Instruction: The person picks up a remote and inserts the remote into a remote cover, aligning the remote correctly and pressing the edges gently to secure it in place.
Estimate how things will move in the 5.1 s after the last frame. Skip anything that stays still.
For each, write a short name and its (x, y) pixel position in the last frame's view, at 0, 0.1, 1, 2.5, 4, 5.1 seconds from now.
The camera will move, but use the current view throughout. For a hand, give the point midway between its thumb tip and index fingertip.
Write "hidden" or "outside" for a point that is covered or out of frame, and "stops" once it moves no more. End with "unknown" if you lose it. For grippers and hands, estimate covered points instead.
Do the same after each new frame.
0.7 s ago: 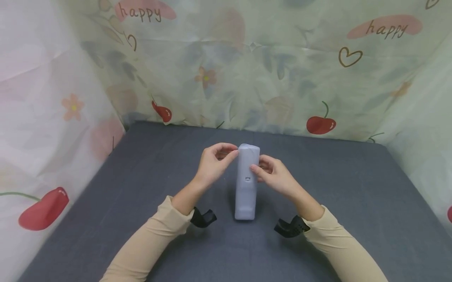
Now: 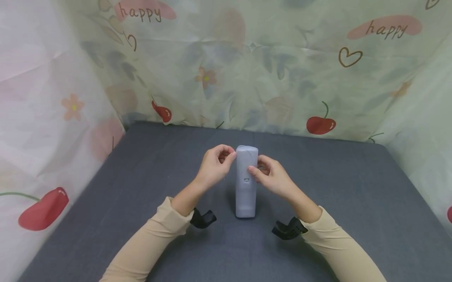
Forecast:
left hand: (235, 154) (235, 155) (239, 158) (245, 153) (245, 156) (250, 166)
right hand: (248, 165) (248, 165) (249, 165) (251, 157) (255, 159) (259, 153)

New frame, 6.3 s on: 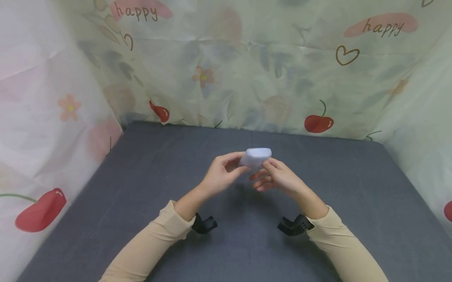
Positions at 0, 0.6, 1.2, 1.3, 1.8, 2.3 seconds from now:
white remote in translucent cover: (254, 159) (254, 165) (252, 165) (250, 164) stops
left hand: (250, 162) (245, 166) (246, 183) (246, 181) (242, 175) (241, 177)

